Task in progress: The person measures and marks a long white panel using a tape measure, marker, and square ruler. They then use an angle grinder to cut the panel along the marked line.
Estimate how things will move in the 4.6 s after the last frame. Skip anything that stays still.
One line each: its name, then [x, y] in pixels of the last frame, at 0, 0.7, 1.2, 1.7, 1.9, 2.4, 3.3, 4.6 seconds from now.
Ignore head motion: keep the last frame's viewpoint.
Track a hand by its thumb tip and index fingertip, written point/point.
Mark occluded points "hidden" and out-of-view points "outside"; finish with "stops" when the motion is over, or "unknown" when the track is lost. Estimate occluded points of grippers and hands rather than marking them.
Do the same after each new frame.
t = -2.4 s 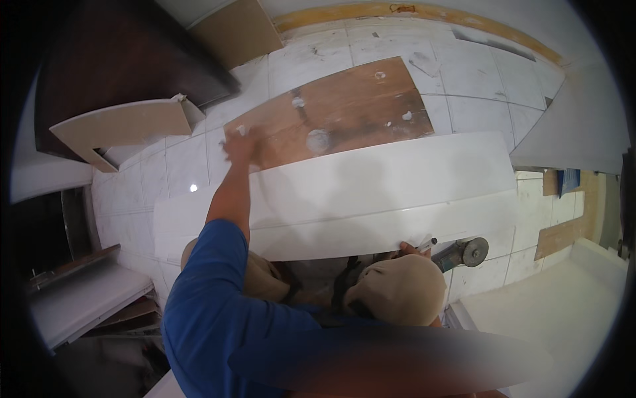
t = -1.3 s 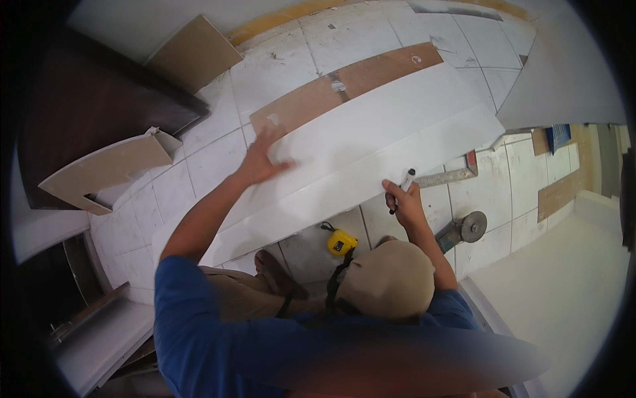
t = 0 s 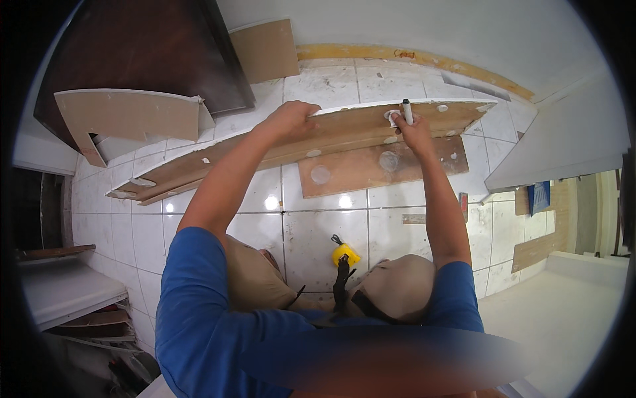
white marker with black cap: [406, 113] [402, 128] [415, 123] [411, 124] [411, 130] [440, 123] [401, 124] [425, 129]
right hand: [392, 113]/[392, 117] [385, 126]/[388, 131] [397, 110]/[399, 115] [396, 110]/[395, 115] [394, 120]/[396, 127] [430, 105]/[428, 111] [383, 125]/[391, 122] [415, 112]/[411, 118]

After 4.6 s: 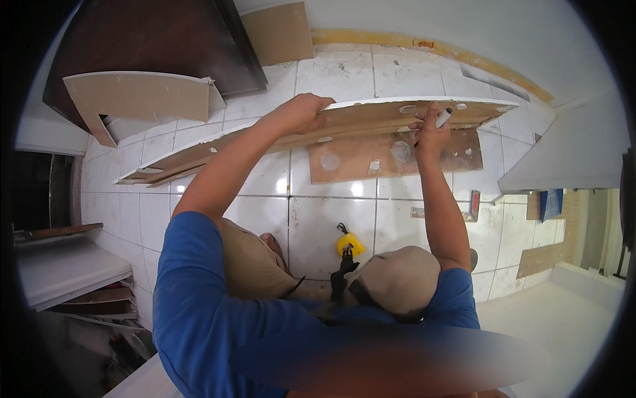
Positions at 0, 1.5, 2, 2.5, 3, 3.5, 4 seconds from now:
long white panel: [320, 123] [330, 120] [331, 116] [335, 115] [332, 119] [335, 131] [338, 123]
white marker with black cap: [439, 121] [422, 174] [421, 144] [394, 178] [393, 211] stops
left hand: [326, 120]/[329, 106] [295, 118]/[291, 109] [299, 126]/[293, 110] [293, 115]/[288, 107] [293, 120]/[289, 112] [298, 119]/[294, 110] [304, 106]/[293, 85]
right hand: [429, 103]/[426, 109] [411, 167]/[409, 164] [413, 132]/[413, 130] [388, 176]/[395, 174] [426, 204]/[443, 213] [437, 213]/[462, 219] [443, 221]/[465, 229]

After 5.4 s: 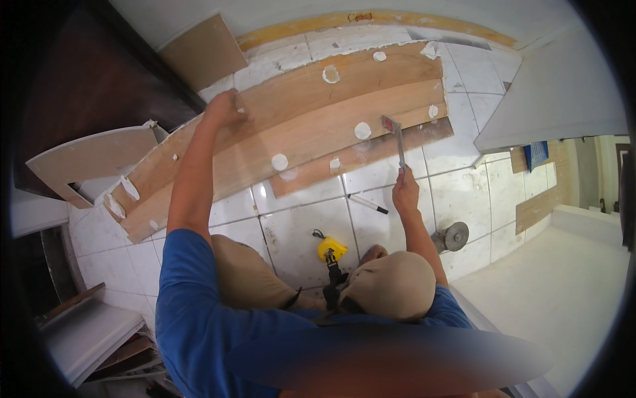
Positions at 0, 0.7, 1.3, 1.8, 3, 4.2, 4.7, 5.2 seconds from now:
long white panel: [283, 127] [284, 125] [276, 132] [302, 164] [324, 208] [312, 147] [296, 154] [354, 132]
white marker with black cap: [368, 204] [368, 204] [368, 204] [368, 204] [368, 204] [368, 204] [368, 202] [387, 207]
metal square ruler with red label: [399, 142] [399, 140] [426, 166] [421, 181] stops
left hand: [249, 120]/[234, 93] [250, 122]/[235, 93] [242, 123]/[228, 103] [245, 181]/[245, 162] [200, 236]/[207, 219] [268, 202]/[295, 183] [296, 194]/[316, 175] [318, 253]/[343, 232]
right hand: [400, 172]/[403, 165] [401, 169]/[403, 160] [416, 186]/[430, 180] [372, 156]/[380, 143] [376, 139]/[374, 132] [426, 125]/[416, 130] [372, 209]/[372, 198] [387, 204]/[383, 203]

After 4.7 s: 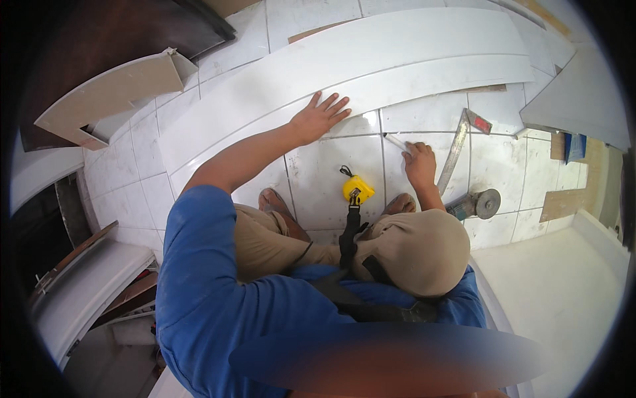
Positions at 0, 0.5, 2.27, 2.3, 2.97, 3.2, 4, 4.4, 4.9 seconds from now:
long white panel: [333, 78] [356, 63] stops
white marker with black cap: [402, 145] [422, 154] [463, 103] [473, 100] [452, 92] [458, 89] [458, 138] [455, 141] [490, 149]
metal square ruler with red label: [457, 141] [457, 141] [457, 141] [457, 141] [457, 141] [457, 141] [457, 141] [459, 134] [503, 139]
yellow tape measure: [357, 189] [357, 189] [327, 151] [324, 149] [349, 132] [348, 131] [339, 126] [368, 134] [356, 147]
left hand: [325, 126]/[349, 108] [341, 193]/[372, 173] [351, 132]/[345, 140] [347, 133]/[340, 141] [369, 113]/[360, 121] [368, 111]/[356, 118] [357, 106]/[348, 113] [384, 114]/[380, 121] [371, 138]/[365, 132]
right hand: [405, 154]/[407, 142] [421, 152]/[417, 150] [448, 88]/[441, 98] [461, 84]/[454, 94] [439, 86]/[433, 92] [446, 84]/[440, 91] [447, 141]/[458, 142] [445, 146]/[455, 147] [483, 148]/[489, 146]

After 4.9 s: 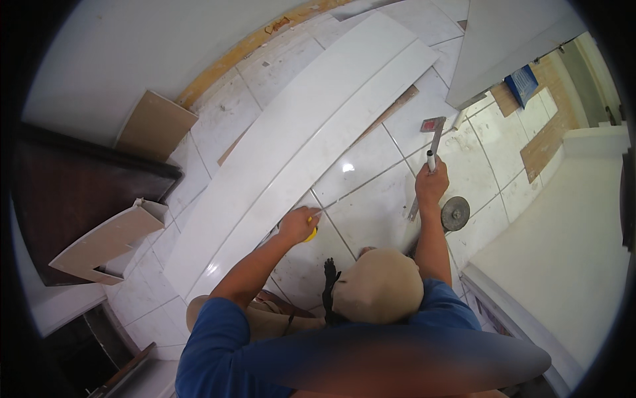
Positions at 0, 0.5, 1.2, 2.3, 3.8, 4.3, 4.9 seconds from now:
white marker with black cap: [430, 162] [390, 149] [412, 121] [413, 127] [412, 128] [413, 128] hidden
metal square ruler with red label: [435, 145] [364, 153] [305, 77] [391, 35] stops
left hand: [320, 215]/[316, 211] [319, 145]/[300, 115] [277, 102]/[270, 105] [363, 24]/[353, 19] stops
right hand: [426, 163]/[432, 157] [373, 154]/[368, 152] [405, 119]/[425, 107] [403, 123]/[422, 114] stops

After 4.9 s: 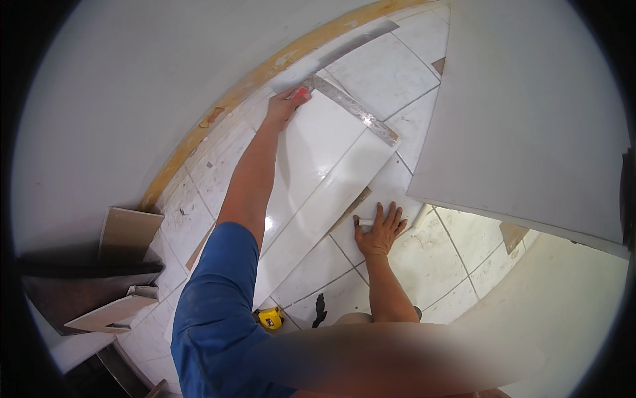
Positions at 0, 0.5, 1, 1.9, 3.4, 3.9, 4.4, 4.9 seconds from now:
long white panel: [270, 227] [270, 227] [270, 227] [270, 227] [270, 227] [270, 227] [225, 283] [234, 275]
white marker with black cap: hidden hidden hidden [369, 225] [348, 253] [351, 247] [383, 247] [327, 259]
metal square ruler with red label: [346, 101] [346, 100] [346, 101] [311, 173] [335, 251] [340, 242] [372, 241] hidden
left hand: [309, 96]/[302, 90] [310, 95]/[302, 87] [308, 96]/[300, 89] [253, 154]/[260, 152] [230, 312]/[220, 288] [241, 325]/[231, 310] [227, 327]/[227, 316] [215, 341]/[214, 330]

